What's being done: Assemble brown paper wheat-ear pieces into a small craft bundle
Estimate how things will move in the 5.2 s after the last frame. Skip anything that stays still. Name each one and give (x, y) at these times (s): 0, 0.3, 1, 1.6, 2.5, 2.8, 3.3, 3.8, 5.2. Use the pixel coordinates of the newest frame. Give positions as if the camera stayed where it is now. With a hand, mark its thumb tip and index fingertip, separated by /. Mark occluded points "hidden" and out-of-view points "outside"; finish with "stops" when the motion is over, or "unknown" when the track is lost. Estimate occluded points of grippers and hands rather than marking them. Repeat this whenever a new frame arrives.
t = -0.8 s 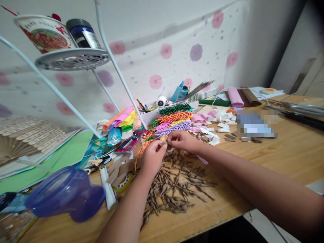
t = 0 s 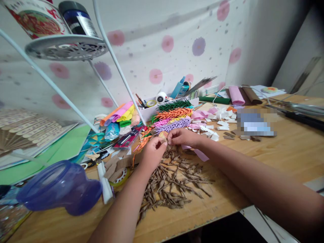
right hand: (169, 145)/(169, 143) (170, 144)/(171, 141) (170, 154)/(173, 144) (168, 147)/(168, 143) (168, 140)/(168, 142) (168, 141)/(169, 142) (166, 148)/(170, 144) (164, 149)/(163, 137) (166, 141)/(170, 147)

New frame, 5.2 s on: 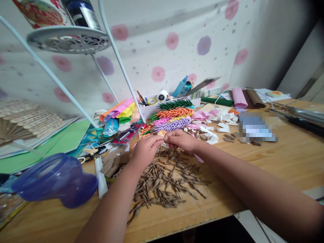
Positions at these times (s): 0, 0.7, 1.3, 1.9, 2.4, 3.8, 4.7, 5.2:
left hand: (161, 142)/(166, 139) (161, 141)/(164, 140) (162, 142)/(162, 140) (161, 140)/(162, 142) (163, 142)/(163, 140) (164, 144)/(160, 145) (159, 137)/(163, 145) (162, 141)/(161, 148)
right hand: (164, 140)/(168, 147) (164, 141)/(167, 143) (165, 141)/(165, 143) (164, 141)/(165, 143) (165, 139)/(166, 144) (164, 143)/(164, 146) stops

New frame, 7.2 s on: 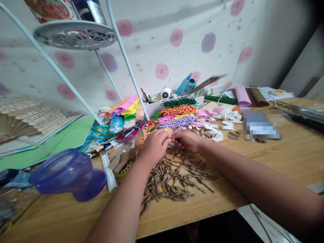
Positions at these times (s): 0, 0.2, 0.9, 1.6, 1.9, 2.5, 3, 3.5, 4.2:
left hand: (170, 139)/(170, 140) (169, 138)/(170, 140) (166, 134)/(168, 141) (170, 136)/(170, 144) (172, 142)/(172, 142) (168, 142)/(173, 145) (167, 136)/(166, 129) (169, 136)/(169, 130) (169, 136)/(171, 132)
right hand: (173, 138)/(175, 140) (172, 137)/(174, 140) (174, 138)/(172, 136) (173, 139)/(176, 141) (175, 142)/(177, 139) (174, 142)/(180, 140) (174, 138)/(170, 132) (173, 134)/(172, 136) (174, 138)/(173, 139)

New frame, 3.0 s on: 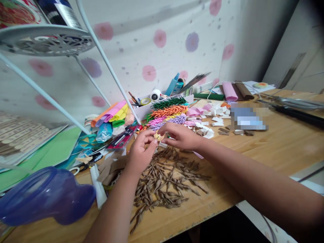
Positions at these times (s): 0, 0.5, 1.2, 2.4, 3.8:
right hand: (163, 143)/(158, 137) (162, 138)/(161, 140) (163, 143)/(162, 144) (161, 136)/(161, 138) (157, 149)/(155, 137)

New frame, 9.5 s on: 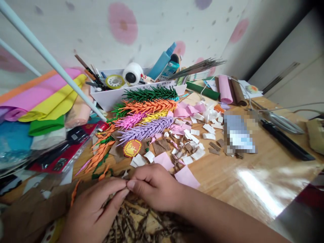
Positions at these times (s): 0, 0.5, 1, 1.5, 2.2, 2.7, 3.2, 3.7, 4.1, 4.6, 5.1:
small brown crepe paper piece: (127, 184) (129, 181) (133, 188) (131, 189) (129, 186) (134, 188) (129, 190) (132, 191) (130, 193) (131, 188) (131, 188)
left hand: (125, 193)/(129, 186) (128, 185)/(132, 189) (133, 189)/(137, 194) (128, 196)/(131, 189) (124, 189)/(129, 197) (128, 189)/(131, 202) (127, 189)/(123, 206) (131, 191)/(126, 213) (125, 185)/(119, 213) (127, 181)/(122, 210) (124, 184)/(137, 203)
right hand: (129, 187)/(135, 196) (132, 187)/(137, 189) (136, 193)/(139, 189) (128, 187)/(143, 195) (137, 190)/(136, 178) (140, 188)/(135, 185) (142, 185)/(137, 185) (142, 182)/(138, 181) (139, 195)/(137, 188) (141, 189)/(136, 181) (142, 187)/(139, 179)

